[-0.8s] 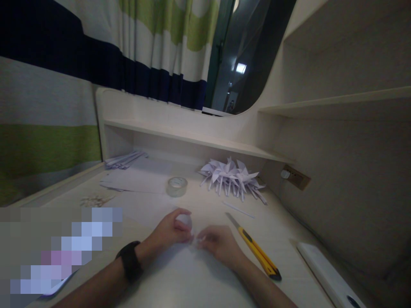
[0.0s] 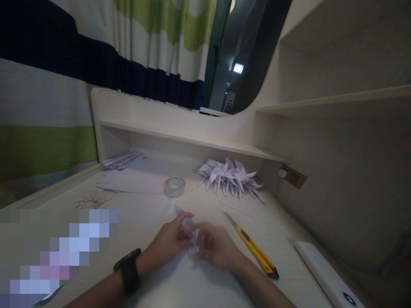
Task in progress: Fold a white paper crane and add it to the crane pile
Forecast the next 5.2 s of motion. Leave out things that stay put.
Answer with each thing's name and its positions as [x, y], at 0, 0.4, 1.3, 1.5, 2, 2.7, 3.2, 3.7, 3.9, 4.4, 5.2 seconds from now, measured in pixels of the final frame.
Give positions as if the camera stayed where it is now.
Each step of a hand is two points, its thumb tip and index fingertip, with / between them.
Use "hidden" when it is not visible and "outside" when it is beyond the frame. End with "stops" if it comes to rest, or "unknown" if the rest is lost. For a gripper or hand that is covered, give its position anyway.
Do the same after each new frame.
left hand: [190, 242]/[194, 219] [190, 242]/[198, 217] [188, 243]/[199, 220] [190, 246]/[201, 223] [195, 247]/[202, 222] [191, 241]/[193, 233] [193, 241]/[196, 236] [186, 209]/[187, 199] [193, 210]/[194, 201] [190, 213]/[191, 212] [190, 232]/[193, 225]
right hand: [192, 261]/[192, 233] [196, 265]/[195, 242] [192, 263]/[199, 249] [196, 254]/[198, 248] [194, 255]/[199, 247] [195, 249]/[196, 240] [199, 249]/[199, 242] [201, 246]/[199, 235] [201, 247]/[199, 237] [204, 238]/[202, 229] [202, 243]/[197, 236]

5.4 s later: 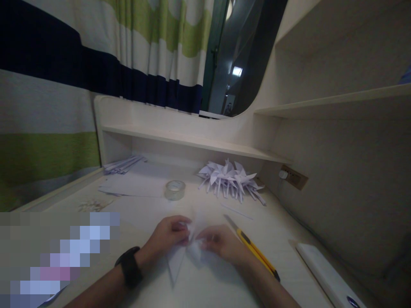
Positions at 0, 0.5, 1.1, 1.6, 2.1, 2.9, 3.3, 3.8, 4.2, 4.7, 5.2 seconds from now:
left hand: [190, 234]/[191, 225] [190, 236]/[187, 225] [192, 236]/[187, 225] [191, 237]/[187, 225] [191, 241]/[188, 226] [191, 241]/[189, 227] [189, 242]/[188, 227] [190, 241]/[189, 227] [191, 241]/[189, 229] [191, 247]/[192, 228] [189, 242]/[196, 231]

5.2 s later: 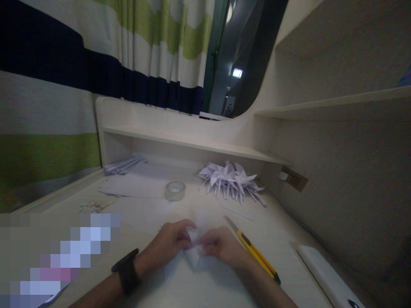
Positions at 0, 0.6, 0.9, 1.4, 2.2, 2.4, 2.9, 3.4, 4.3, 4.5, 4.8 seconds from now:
white paper being folded: [192, 244] [192, 245] [192, 245] [192, 244] [193, 241] [194, 239] [195, 239] [197, 236] stops
left hand: [189, 243]/[197, 232] [187, 243]/[197, 235] [189, 243]/[197, 233] [186, 242]/[193, 237] [194, 236]/[191, 230] [192, 234]/[188, 228] [190, 236]/[189, 227] [192, 238]/[192, 228] [193, 233]/[192, 233] [195, 234]/[193, 232] [196, 229]/[190, 227]
right hand: [199, 254]/[196, 245] [199, 254]/[196, 245] [200, 252]/[198, 243] [200, 253]/[198, 244] [197, 250]/[196, 240] [199, 242]/[198, 233] [203, 238]/[204, 242] [206, 242]/[205, 249] [208, 231]/[208, 241] [209, 238]/[205, 242] [210, 236]/[206, 241]

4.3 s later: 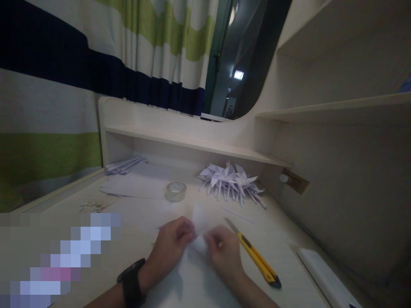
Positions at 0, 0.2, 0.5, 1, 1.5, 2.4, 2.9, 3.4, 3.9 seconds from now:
left hand: [194, 234]/[193, 234] [196, 235]/[193, 233] [197, 231]/[191, 229] [198, 230]/[194, 238] [198, 231]/[191, 244] [195, 230]/[193, 243] [195, 231]/[193, 245] [192, 233]/[193, 243] [194, 229]/[189, 242]
right hand: [209, 233]/[209, 243] [209, 240]/[206, 244] [211, 238]/[207, 243] [211, 240]/[206, 240] [212, 237]/[209, 243] [210, 240]/[206, 244] [209, 241]/[206, 248] [209, 233]/[209, 241] [210, 236]/[207, 239]

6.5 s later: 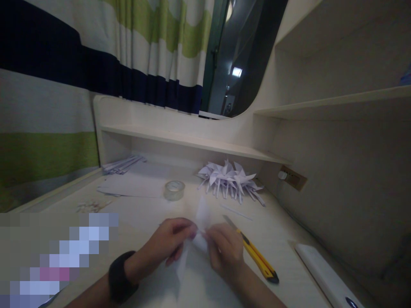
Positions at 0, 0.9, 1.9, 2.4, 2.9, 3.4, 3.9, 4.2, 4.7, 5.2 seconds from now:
white paper being folded: [198, 234] [194, 225] [194, 226] [192, 227] [193, 229] [188, 235] [193, 229] [198, 224] stops
right hand: [209, 236]/[205, 234] [210, 228]/[209, 234] [209, 227]/[209, 235] [205, 232]/[204, 236] [202, 236]/[200, 238] [200, 237]/[201, 245] [201, 239]/[199, 240] [208, 235]/[204, 233] stops

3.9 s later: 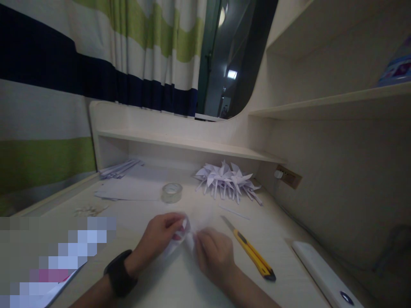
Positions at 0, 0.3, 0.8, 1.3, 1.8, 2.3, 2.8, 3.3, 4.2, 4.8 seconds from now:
left hand: [185, 220]/[188, 221] [188, 222]/[191, 219] [189, 226]/[193, 224] [189, 226]/[194, 224] [189, 226]/[194, 223] [189, 226]/[194, 224] [188, 230]/[195, 228] [187, 231]/[196, 229] [186, 229]/[193, 226] [184, 227]/[191, 224]

